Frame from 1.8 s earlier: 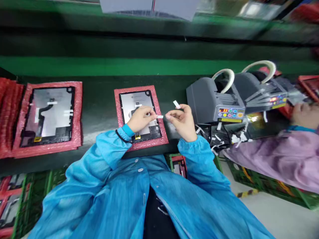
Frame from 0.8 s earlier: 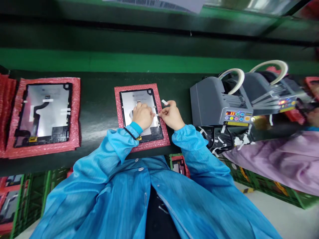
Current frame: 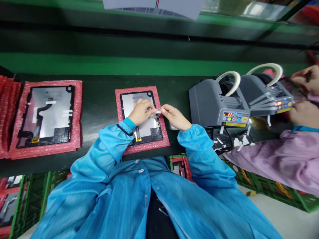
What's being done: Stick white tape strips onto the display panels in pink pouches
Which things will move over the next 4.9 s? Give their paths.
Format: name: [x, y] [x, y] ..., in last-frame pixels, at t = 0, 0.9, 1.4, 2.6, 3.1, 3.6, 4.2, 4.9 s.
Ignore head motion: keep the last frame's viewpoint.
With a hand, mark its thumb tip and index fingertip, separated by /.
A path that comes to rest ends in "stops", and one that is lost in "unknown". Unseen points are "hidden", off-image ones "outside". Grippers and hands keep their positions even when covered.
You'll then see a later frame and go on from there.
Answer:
display panel in pink pouch: [142, 119] [142, 119] [142, 119] [48, 113] stops
white tape strip: [156, 117] [156, 117] [156, 117] [63, 110] [64, 114] stops
white tape strip: [158, 112] [156, 112] [154, 113] [62, 105] [65, 110] stops
left hand: [155, 109]/[153, 112] [152, 111]/[149, 114] [152, 112]/[150, 111] [16, 111]/[12, 109] unknown
right hand: [158, 109]/[160, 115] [157, 112]/[156, 115] [161, 118]/[154, 112] [68, 102]/[70, 101] [202, 142]/[200, 143] [180, 162]/[179, 158] [177, 162]/[173, 156] [180, 169]/[176, 161]

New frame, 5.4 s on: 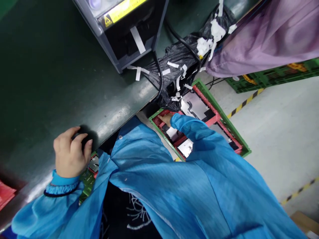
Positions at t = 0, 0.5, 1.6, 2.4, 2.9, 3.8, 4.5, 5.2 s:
display panel in pink pouch: [170, 129] hidden [26, 151] [12, 136] [39, 95] [46, 122] [63, 114] [63, 114]
white tape strip: [138, 40] [138, 40] [138, 40] [138, 40] [134, 47] [39, 78] [51, 98] [47, 97]
left hand: [90, 141]/[89, 135] [91, 141]/[89, 135] [43, 160]/[53, 135] [9, 140]/[7, 128] [0, 52]/[16, 71] outside/[25, 104] [56, 127]/[53, 108] [49, 120]/[45, 98]

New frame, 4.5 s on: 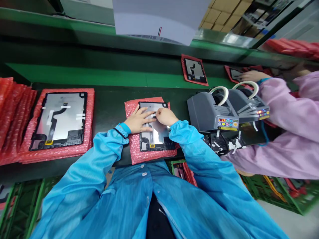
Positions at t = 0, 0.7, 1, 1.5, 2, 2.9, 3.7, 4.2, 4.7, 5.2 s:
white tape strip: [218, 133] [218, 133] [224, 133] [221, 133] [187, 130] [170, 124] [170, 125] stops
white tape strip: hidden hidden hidden [235, 134] [202, 121] [180, 115] [179, 115] [178, 116] [178, 119] [170, 121]
left hand: [153, 131]/[156, 122] [153, 126]/[155, 116] [162, 124]/[162, 117] [168, 123]/[167, 119] [187, 129]/[182, 128] [166, 122]/[163, 126] [166, 123]/[163, 125] [166, 124]/[163, 127] [166, 117]/[164, 117] [166, 118]/[164, 121]
right hand: [156, 114]/[155, 117] [207, 131]/[201, 140] [227, 132]/[221, 136] [226, 132]/[231, 137] [191, 131]/[202, 125] [172, 124]/[180, 118] [170, 124]/[178, 118] [170, 126]/[177, 118] [179, 119]/[179, 122] [173, 119]/[173, 121]

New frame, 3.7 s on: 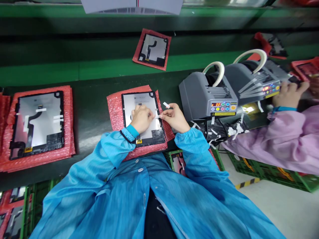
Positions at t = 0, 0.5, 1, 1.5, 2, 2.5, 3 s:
white tape strip: [166, 105] [166, 106] [165, 109] [157, 112] [155, 114] [51, 119] [51, 119]
left hand: [153, 115]/[152, 118] [154, 116]/[152, 120] [152, 109]/[151, 109] [153, 110]/[152, 113] [153, 112]/[150, 116] [152, 114]/[150, 116] [115, 117]/[111, 120]
right hand: [158, 116]/[167, 108] [158, 118]/[166, 108] [164, 109]/[167, 112] [159, 110]/[161, 112] [158, 113]/[158, 115] [161, 116]/[159, 114] [153, 120]/[155, 112]

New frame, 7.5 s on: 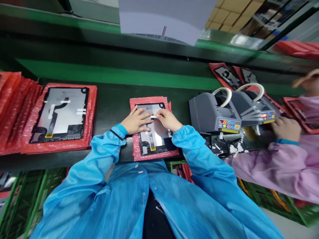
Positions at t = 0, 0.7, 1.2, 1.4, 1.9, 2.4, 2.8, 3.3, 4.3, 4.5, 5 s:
white tape strip: [221, 135] [221, 135] [221, 135] [222, 135] [223, 135] [202, 133] [177, 125] [170, 125] [167, 126] stops
white tape strip: hidden hidden hidden hidden [236, 136] [217, 127] [193, 115] [178, 114] [173, 117] [170, 120] [167, 121]
left hand: [149, 130]/[153, 122] [149, 131]/[153, 123] [150, 126]/[152, 117] [153, 125]/[153, 116] [164, 121]/[162, 116] [185, 129]/[183, 125] [174, 123]/[169, 126] [166, 124]/[163, 127] [163, 117]/[162, 117] [168, 118]/[165, 119] [164, 119]/[161, 122]
right hand: [156, 115]/[155, 118] [151, 116]/[153, 117] [214, 137]/[206, 143] [225, 133]/[217, 138] [231, 135]/[230, 140] [202, 134]/[217, 133] [182, 125]/[192, 120] [171, 124]/[179, 119] [172, 120]/[176, 120] [171, 121]/[172, 123] [168, 121]/[170, 122]

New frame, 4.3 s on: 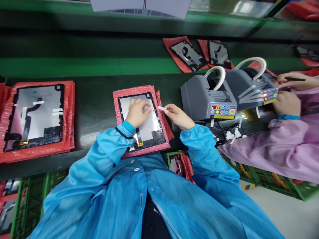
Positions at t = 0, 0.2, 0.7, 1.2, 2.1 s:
white tape strip: [161, 108] [157, 112] [155, 113] [155, 115] [155, 109]
left hand: [150, 109]/[149, 109] [155, 109]/[152, 111] [152, 111]/[150, 115] [153, 113]/[149, 115] [121, 119]/[123, 123]
right hand: [160, 112]/[164, 111] [157, 113]/[159, 115] [156, 112]/[159, 114] [156, 115]/[159, 116] [155, 109]/[155, 110]

